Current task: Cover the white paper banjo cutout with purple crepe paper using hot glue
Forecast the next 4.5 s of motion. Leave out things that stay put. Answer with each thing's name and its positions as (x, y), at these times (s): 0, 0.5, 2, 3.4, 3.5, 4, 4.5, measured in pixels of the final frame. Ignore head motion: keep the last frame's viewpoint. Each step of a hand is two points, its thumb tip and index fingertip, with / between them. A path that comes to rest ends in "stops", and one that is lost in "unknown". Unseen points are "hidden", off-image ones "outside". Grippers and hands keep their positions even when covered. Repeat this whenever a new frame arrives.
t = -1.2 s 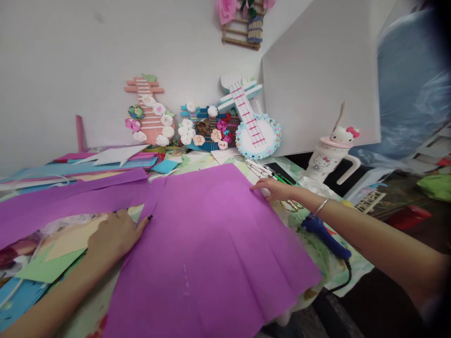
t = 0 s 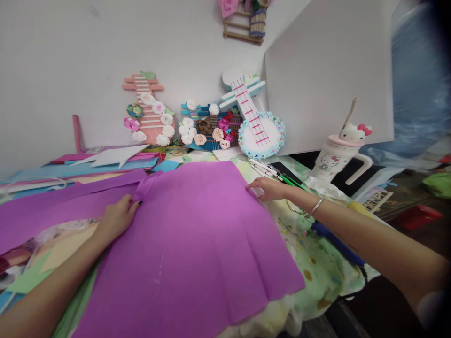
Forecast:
purple crepe paper sheet: (196, 235) (195, 235) (203, 240) stops
left hand: (138, 201)/(135, 205) (139, 205)/(134, 211) (226, 204)/(221, 188) (245, 217)/(239, 192) (242, 213)/(236, 189) (236, 226)/(226, 192) (208, 217)/(199, 193)

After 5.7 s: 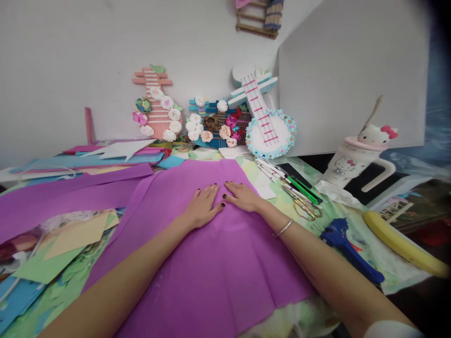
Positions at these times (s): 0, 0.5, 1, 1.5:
left hand: (222, 203)/(218, 187) (219, 203)/(211, 188) (202, 194)/(195, 185) (160, 185)/(147, 190)
right hand: (222, 196)/(224, 183) (214, 195)/(216, 182) (223, 186)/(226, 175) (264, 197)/(253, 185)

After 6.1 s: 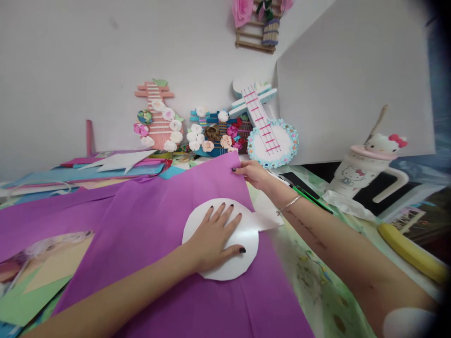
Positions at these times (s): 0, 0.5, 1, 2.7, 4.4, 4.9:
purple crepe paper sheet: (180, 239) (172, 252) (183, 266) (180, 306) (202, 257) (205, 253)
white paper banjo cutout: (223, 238) (224, 240) (224, 239) (224, 239) (230, 224) (231, 225)
left hand: (245, 249)/(243, 217) (237, 235)/(239, 218) (167, 183)/(163, 180) (173, 228)/(176, 226) unknown
right hand: (232, 172)/(232, 167) (242, 195)/(242, 191) (246, 198)/(246, 196) (257, 217)/(248, 223) (253, 197)/(258, 192) (256, 197)/(261, 194)

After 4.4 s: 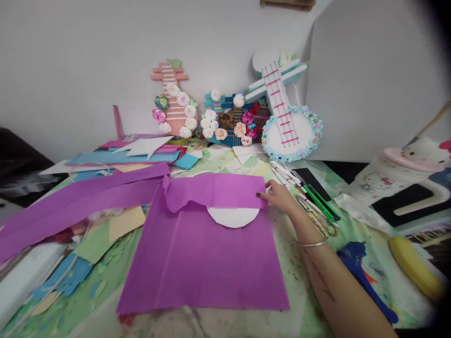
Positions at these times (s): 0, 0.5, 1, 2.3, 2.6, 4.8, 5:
white paper banjo cutout: (233, 214) (235, 215) (237, 216) (225, 202) stops
blue hot glue gun: (362, 272) (362, 272) (362, 272) (362, 272) (362, 272) (298, 204) (289, 205)
right hand: (258, 192)/(264, 187) (260, 193)/(267, 189) (263, 194)/(270, 193) (255, 195)/(260, 191) (256, 196)/(262, 192) (275, 207)/(273, 204) (265, 209)/(267, 213)

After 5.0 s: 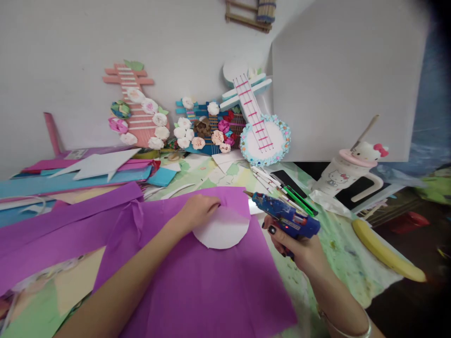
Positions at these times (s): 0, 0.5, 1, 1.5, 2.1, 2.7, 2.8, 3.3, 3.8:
purple crepe paper sheet: (196, 263) (191, 258) (186, 258) (184, 261) stops
blue hot glue gun: (288, 217) (235, 202) (229, 193) (226, 191) (229, 191) (235, 192) (236, 192) (239, 191) (230, 194)
left hand: (216, 204)/(222, 206) (212, 176)/(217, 177) (214, 171)/(218, 159) (215, 171)/(218, 159) (216, 172)/(218, 160) (214, 171)/(218, 159) (214, 171)/(217, 159) (215, 171)/(218, 159) (216, 173)/(221, 162)
right hand: (267, 226)/(267, 227) (230, 211)/(235, 217) (224, 200)/(224, 201) (221, 198)/(222, 199) (225, 198)/(225, 198) (231, 198)/(233, 199) (233, 198)/(233, 199) (234, 199)/(236, 199) (227, 201)/(228, 202)

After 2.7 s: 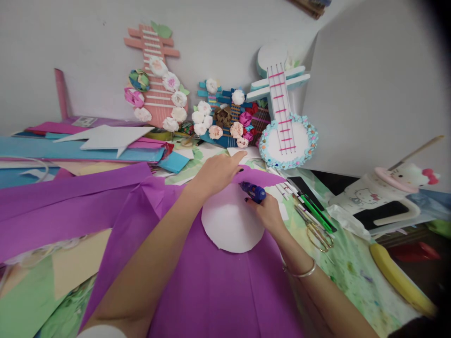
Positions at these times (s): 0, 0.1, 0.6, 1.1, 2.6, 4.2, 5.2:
purple crepe paper sheet: (197, 261) (198, 261) (197, 262) (197, 264) (196, 266) (206, 263) (219, 282)
blue hot glue gun: (254, 192) (255, 193) (257, 193) (248, 194) (239, 196) (297, 208) (323, 212)
left hand: (240, 167)/(245, 154) (239, 167)/(244, 155) (241, 168)/(245, 155) (243, 169)/(249, 158) (244, 170)/(250, 159) (231, 228)/(239, 225) (242, 245)/(249, 239)
right hand: (249, 199)/(249, 199) (250, 199)/(250, 200) (253, 200)/(253, 200) (245, 201)/(246, 202) (234, 202)/(236, 203) (288, 213)/(290, 212) (309, 218)/(314, 218)

